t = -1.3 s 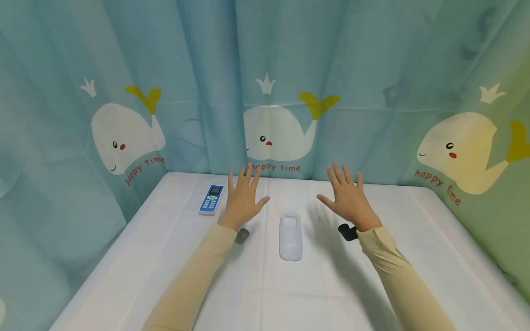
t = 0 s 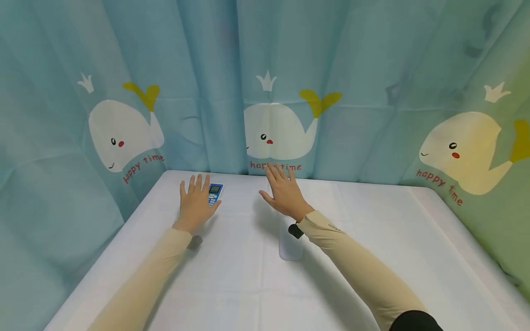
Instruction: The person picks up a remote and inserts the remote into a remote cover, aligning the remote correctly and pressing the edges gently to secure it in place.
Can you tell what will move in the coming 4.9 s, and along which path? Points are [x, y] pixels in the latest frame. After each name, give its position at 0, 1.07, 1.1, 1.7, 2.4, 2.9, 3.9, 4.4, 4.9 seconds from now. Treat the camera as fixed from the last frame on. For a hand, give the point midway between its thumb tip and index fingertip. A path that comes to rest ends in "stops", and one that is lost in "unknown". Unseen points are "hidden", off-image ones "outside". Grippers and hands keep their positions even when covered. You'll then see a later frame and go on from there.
blue and white remote control: [213, 196] [211, 197] [210, 197] [214, 196] [218, 200] [218, 197] [272, 203] [281, 194] [280, 191]
left hand: [213, 189] [207, 202] [207, 203] [208, 203] [208, 204] [208, 198] [261, 212] [273, 208] [267, 198]
right hand: [262, 179] [216, 201] [216, 202] [221, 202] [234, 194] [233, 194] [285, 191] [295, 179] [298, 189]

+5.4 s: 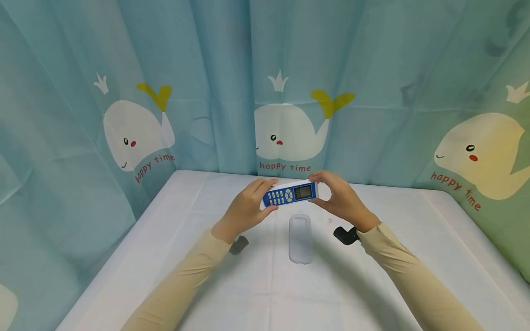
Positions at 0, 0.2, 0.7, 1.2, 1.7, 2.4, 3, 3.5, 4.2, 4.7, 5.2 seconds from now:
blue and white remote control: [290, 193] [289, 194] [289, 195] [291, 197] [289, 198] [297, 198] [295, 194] [294, 200] [297, 193] [301, 197] [312, 200]
left hand: [277, 195] [277, 198] [272, 198] [277, 198] [278, 194] [291, 186] [297, 185] [296, 191] [288, 198] [288, 205] [288, 216]
right hand: [311, 192] [310, 192] [303, 198] [306, 197] [298, 204] [298, 194] [298, 191] [301, 189] [304, 189] [309, 192] [320, 190]

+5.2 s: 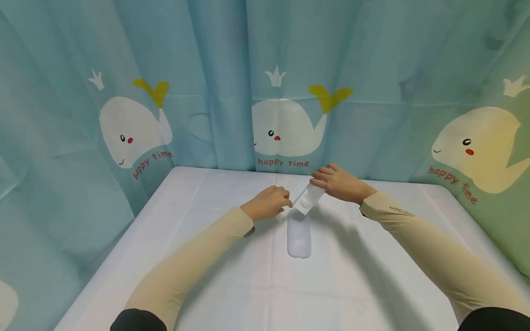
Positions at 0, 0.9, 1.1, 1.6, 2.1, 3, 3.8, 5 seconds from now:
blue and white remote control: [310, 196] [306, 204] [306, 203] [306, 203] [306, 204] [308, 205] [311, 205] [308, 209]
translucent silicone remote cover: [299, 234] [299, 234] [299, 234] [299, 236] [299, 236] [294, 235] [294, 235] [288, 233]
left hand: [286, 211] [287, 223] [288, 223] [288, 221] [291, 217] [295, 225] [292, 223] [291, 218]
right hand: [318, 186] [312, 195] [313, 193] [310, 193] [307, 195] [313, 196] [319, 200] [314, 203]

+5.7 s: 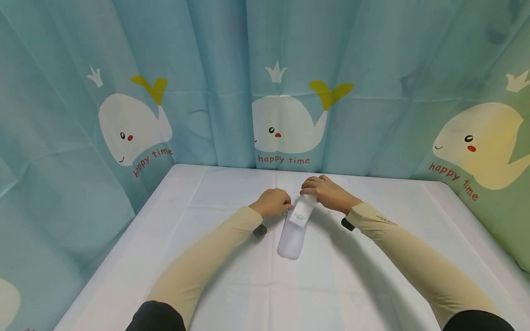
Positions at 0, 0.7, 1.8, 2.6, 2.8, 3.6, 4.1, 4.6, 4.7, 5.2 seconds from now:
blue and white remote control: [305, 207] [302, 209] [310, 218] [304, 218] [303, 215] [303, 197] [300, 185] [303, 197] [303, 200] [303, 194]
translucent silicone remote cover: [293, 235] [285, 231] [293, 217] [292, 215] [288, 212] [284, 183] [281, 170] [286, 186] [289, 191] [284, 182]
left hand: [290, 208] [294, 201] [285, 217] [290, 206] [292, 202] [287, 199] [286, 192] [289, 187] [292, 185] [291, 181]
right hand: [309, 199] [309, 199] [317, 221] [311, 220] [310, 219] [313, 203] [310, 195] [314, 200] [312, 202] [314, 197]

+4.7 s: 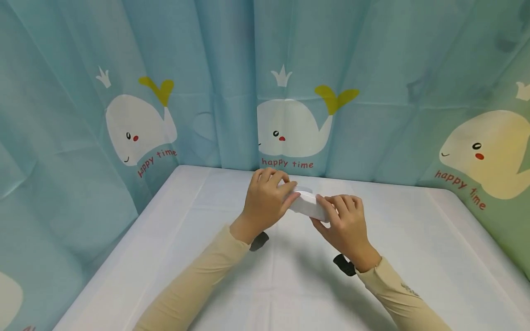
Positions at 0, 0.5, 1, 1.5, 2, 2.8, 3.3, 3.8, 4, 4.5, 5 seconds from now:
blue and white remote control: [306, 204] [307, 198] [303, 190] [304, 197] [306, 203] [304, 180] [305, 183] [305, 192] [305, 194] [305, 187] [301, 179]
translucent silicone remote cover: [292, 195] [288, 185] [284, 172] [283, 186] [296, 198] [288, 166] [284, 171] [289, 185] [288, 188] [288, 175] [287, 164]
right hand: [316, 206] [317, 202] [315, 199] [313, 202] [312, 206] [314, 188] [315, 191] [316, 194] [312, 198] [317, 194] [313, 191]

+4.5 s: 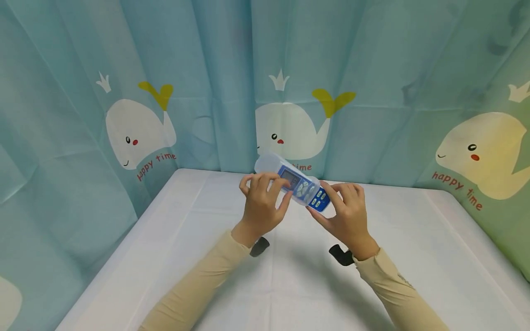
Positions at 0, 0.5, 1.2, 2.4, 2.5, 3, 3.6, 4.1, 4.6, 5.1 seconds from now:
blue and white remote control: [303, 188] [299, 180] [301, 176] [295, 176] [294, 178] [294, 179] [291, 182] [295, 185] [294, 196] [290, 189]
translucent silicone remote cover: [286, 177] [285, 166] [287, 163] [286, 170] [285, 172] [288, 176] [287, 178] [291, 182] [291, 195] [287, 186]
left hand: [292, 189] [293, 192] [297, 193] [291, 194] [290, 194] [296, 200] [309, 199] [296, 190] [292, 194] [303, 200]

